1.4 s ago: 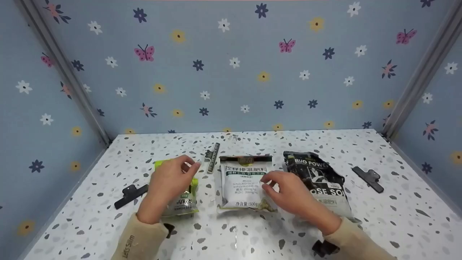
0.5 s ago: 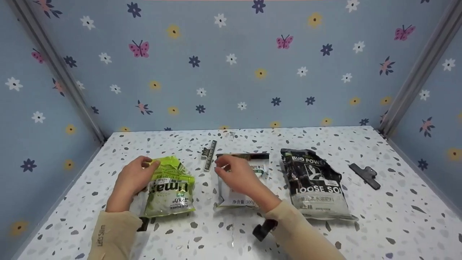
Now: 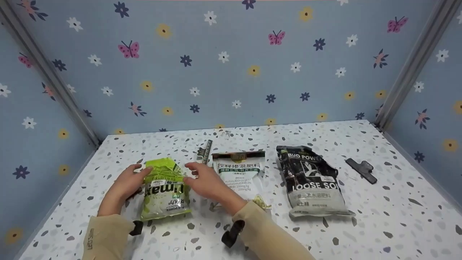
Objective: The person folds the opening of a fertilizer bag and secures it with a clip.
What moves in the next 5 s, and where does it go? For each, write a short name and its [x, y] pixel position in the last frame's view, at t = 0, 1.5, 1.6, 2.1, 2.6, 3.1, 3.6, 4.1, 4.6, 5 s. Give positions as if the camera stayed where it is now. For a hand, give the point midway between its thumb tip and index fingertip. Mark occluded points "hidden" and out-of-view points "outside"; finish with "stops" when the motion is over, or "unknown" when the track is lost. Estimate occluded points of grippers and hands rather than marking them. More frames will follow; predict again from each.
left hand: [142, 161] [136, 158] [136, 156] [136, 157] [137, 157] [134, 154] [132, 150] [126, 148] stops

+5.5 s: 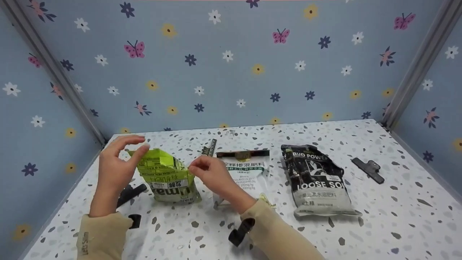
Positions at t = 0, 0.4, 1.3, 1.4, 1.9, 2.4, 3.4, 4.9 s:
left hand: [143, 140] [161, 146] [159, 147] [158, 147] [159, 147] [158, 147] [157, 147] [120, 158]
right hand: [185, 165] [184, 168] [168, 153] [165, 153] [163, 153] [174, 162] [182, 170] [184, 171]

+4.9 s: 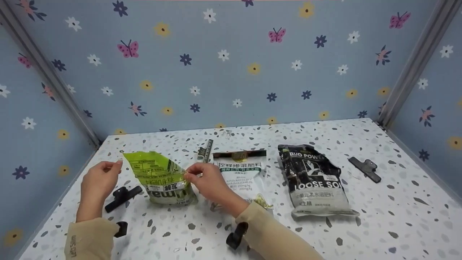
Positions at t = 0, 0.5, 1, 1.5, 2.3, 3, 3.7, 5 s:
black bag clip: [123, 198] [123, 198] [125, 198] [124, 195] [124, 168] [129, 145] [154, 145] [176, 167]
left hand: [115, 159] [117, 178] [118, 188] [117, 184] [118, 163] [116, 142] [141, 141] [166, 161]

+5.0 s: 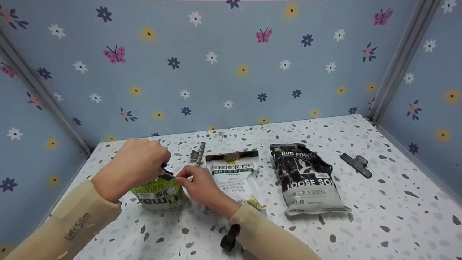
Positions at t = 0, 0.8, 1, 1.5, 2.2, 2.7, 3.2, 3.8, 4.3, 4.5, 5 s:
lime green fertilizer bag: [157, 189] [158, 190] [158, 189] [157, 185] [157, 184] [160, 180] [159, 183] [155, 194] [153, 196] [153, 196] [145, 196]
black bag clip: [163, 172] [166, 172] [163, 169] [156, 165] [156, 165] [163, 158] [165, 158] [166, 166] [166, 170] [167, 171] [160, 171]
left hand: [156, 166] [157, 165] [158, 168] [135, 167] [129, 163] [141, 167] [143, 171] [136, 179] [134, 180] [136, 180] [133, 177]
right hand: [171, 177] [171, 176] [171, 176] [171, 176] [171, 174] [175, 172] [173, 176] [172, 184] [169, 193] [169, 196] [171, 182]

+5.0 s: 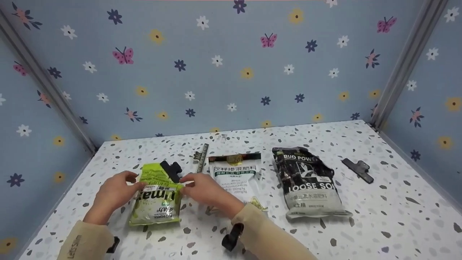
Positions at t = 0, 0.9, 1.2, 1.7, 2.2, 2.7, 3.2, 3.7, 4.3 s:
left hand: [138, 176] [192, 158] [204, 154] [202, 154] [205, 156] [202, 151] [203, 149] [200, 147] [199, 143]
right hand: [175, 182] [218, 151] [243, 142] [248, 148] [251, 150] [250, 147] [252, 145] [252, 145] [259, 145]

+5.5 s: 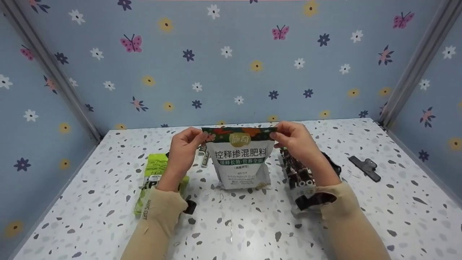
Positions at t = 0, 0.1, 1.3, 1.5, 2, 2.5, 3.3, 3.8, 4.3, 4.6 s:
left hand: [202, 132] [202, 132] [209, 136] [209, 136] [210, 136] [210, 136] [215, 138] stops
right hand: [265, 133] [265, 132] [268, 134] [268, 129] [255, 125] [217, 138] [223, 139] [243, 139] [258, 139] [262, 139]

